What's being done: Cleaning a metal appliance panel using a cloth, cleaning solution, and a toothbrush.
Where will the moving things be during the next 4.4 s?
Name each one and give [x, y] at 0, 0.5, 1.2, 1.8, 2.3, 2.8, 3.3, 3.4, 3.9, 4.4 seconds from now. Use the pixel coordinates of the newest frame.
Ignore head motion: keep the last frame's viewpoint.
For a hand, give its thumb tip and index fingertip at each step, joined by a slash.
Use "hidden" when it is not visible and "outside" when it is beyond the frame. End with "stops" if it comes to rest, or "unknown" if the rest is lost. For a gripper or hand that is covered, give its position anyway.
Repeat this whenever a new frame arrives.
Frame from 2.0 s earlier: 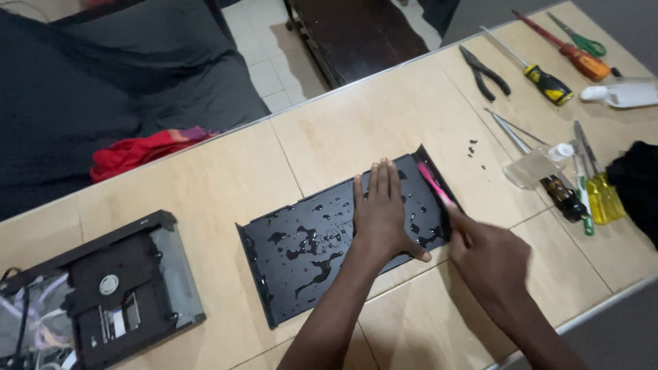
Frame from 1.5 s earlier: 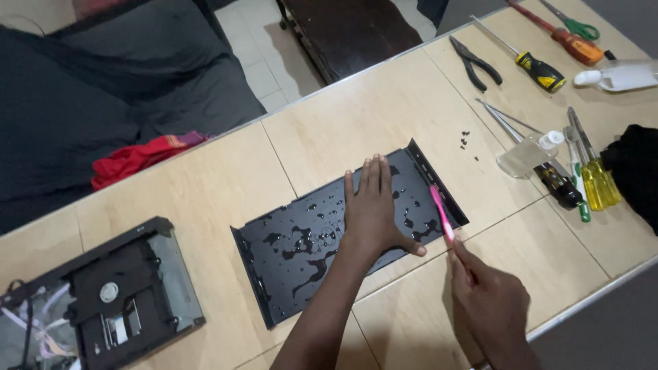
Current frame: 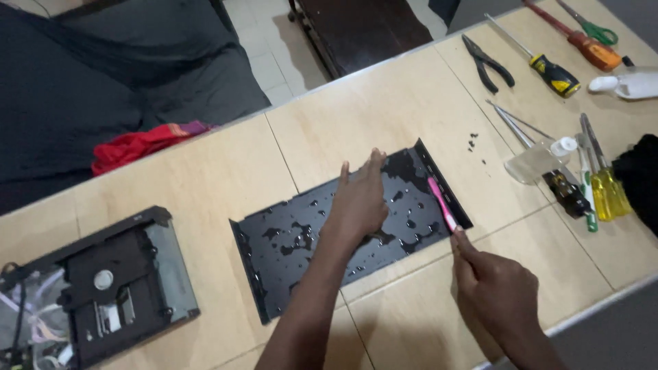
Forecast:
pink toothbrush: [446, 211] [445, 255] [412, 275] [397, 248] [395, 244] [422, 217] [394, 210] [384, 201] [360, 211] [373, 239]
left hand: [374, 207]/[375, 150] [378, 204]/[380, 154] [379, 208]/[382, 155] [320, 234]/[292, 194] [276, 314]/[234, 302] [271, 307]/[250, 290] stops
right hand: [452, 257]/[444, 240] [471, 306]/[465, 276] [444, 314]/[440, 294] [412, 301]/[412, 315] [426, 277]/[423, 260] [432, 267]/[428, 237] [416, 249]/[408, 219] [404, 246]/[393, 219] [371, 256]/[360, 228] [396, 290]/[379, 258]

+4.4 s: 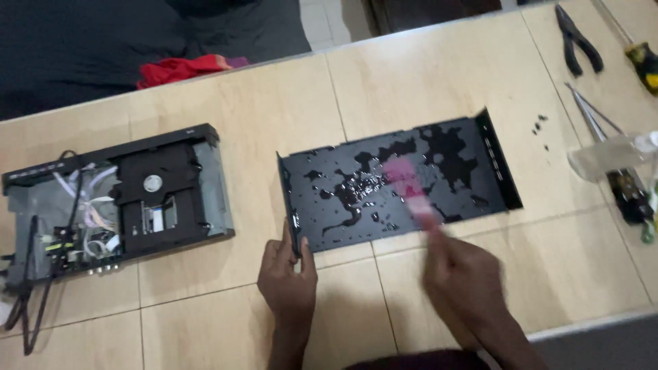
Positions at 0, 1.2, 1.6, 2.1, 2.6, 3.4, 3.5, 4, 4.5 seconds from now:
black metal appliance panel: [397, 184] [388, 176] [387, 175] [400, 182] [413, 185] [409, 189] [411, 191] [417, 186] [416, 188]
pink toothbrush: [415, 198] [302, 192] [302, 207] [308, 188] [347, 213] [372, 241] [348, 258] [397, 255] [479, 243]
left hand: [304, 242]/[287, 221] [289, 243]/[284, 220] [286, 241]/[283, 218] [291, 242]/[288, 219] stops
right hand: [427, 252]/[417, 218] [319, 254]/[312, 212] [323, 271]/[312, 215] [341, 239]/[323, 200] [389, 254]/[365, 215] [415, 308]/[390, 256] [403, 298]/[371, 263] [441, 303]/[418, 268] [527, 281]/[506, 251]

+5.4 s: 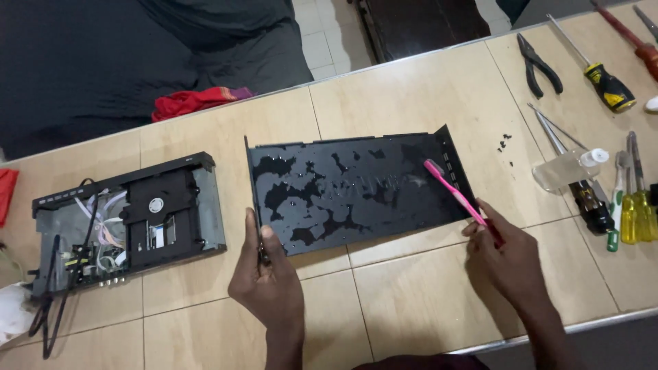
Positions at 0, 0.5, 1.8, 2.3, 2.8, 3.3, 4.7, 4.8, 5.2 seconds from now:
black metal appliance panel: [360, 192] [284, 186] [271, 202] [278, 194] [290, 192] [283, 192] [272, 190] [270, 194] [272, 189]
pink toothbrush: [461, 197] [393, 215] [381, 204] [387, 199] [388, 190] [390, 195] [393, 216] [407, 254] [455, 199]
left hand: [266, 232]/[246, 216] [225, 230]/[175, 211] [375, 246]/[373, 272] [373, 240]/[376, 251] [377, 242]/[374, 253] [375, 237]/[379, 238] [377, 237]/[380, 249] [376, 237]/[377, 254] [380, 234]/[379, 234]
right hand: [479, 228]/[476, 201] [412, 251]/[399, 236] [401, 235]/[400, 246] [423, 237]/[400, 206] [418, 235]/[399, 199] [412, 239]/[400, 204] [425, 262]/[407, 228] [438, 284]/[418, 253] [480, 234]/[465, 254]

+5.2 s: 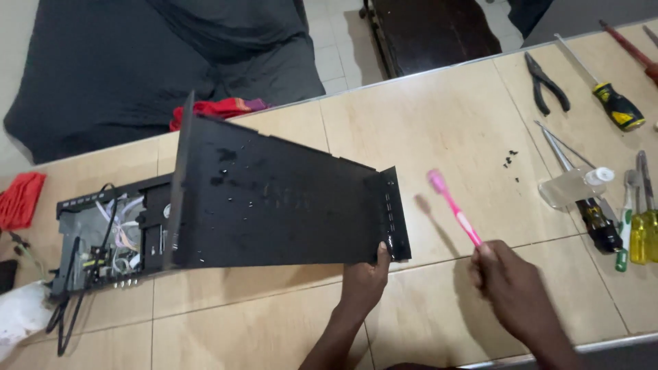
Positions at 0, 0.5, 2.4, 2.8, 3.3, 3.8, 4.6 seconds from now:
black metal appliance panel: [280, 197] [313, 195] [415, 207] [406, 206] [416, 205] stops
pink toothbrush: [458, 212] [444, 199] [556, 160] [526, 180] [365, 260] [325, 282] [321, 282]
left hand: [384, 244]/[383, 244] [412, 238]/[405, 224] [304, 270]/[316, 258] [313, 272]/[317, 257] [280, 257]/[288, 239] [284, 242]/[289, 208] [276, 241]/[303, 202]
right hand: [482, 247]/[468, 266] [429, 239]/[438, 243] [530, 212]/[515, 206] [511, 210]/[527, 233] [383, 286]/[383, 291] [338, 340]/[331, 288] [352, 332]/[327, 278]

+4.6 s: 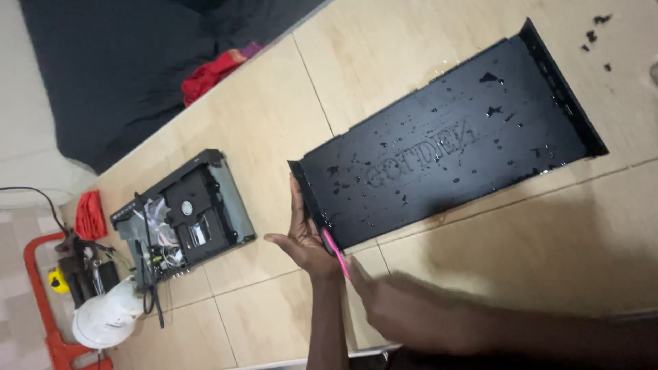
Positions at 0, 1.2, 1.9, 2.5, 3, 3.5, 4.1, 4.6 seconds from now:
black metal appliance panel: [437, 144] [437, 144] [445, 139] [436, 143] [429, 154] [420, 163] [411, 162] [413, 163]
pink toothbrush: [339, 257] [370, 237] [304, 162] [329, 209] [317, 194] [363, 241] [464, 215] [405, 218]
left hand: [267, 238]/[296, 179] [270, 222]/[286, 180] [268, 169]/[285, 134] [267, 167]/[282, 136] [262, 177]/[285, 142] [275, 218]/[276, 183] [327, 249]/[314, 234] [332, 246]/[318, 233]
right hand: [379, 306]/[345, 252] [390, 287]/[373, 237] [319, 209]/[311, 174] [362, 259]/[339, 218] [341, 238]/[324, 203] [389, 286]/[365, 244] [472, 270]/[463, 236] [422, 257]/[405, 212]

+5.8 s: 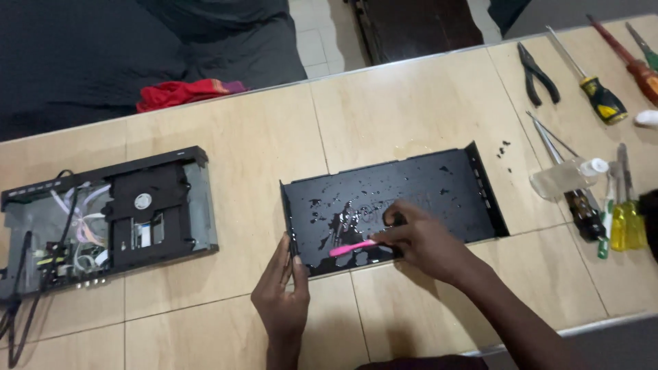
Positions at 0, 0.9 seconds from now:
pink toothbrush: [362, 245] [359, 231]

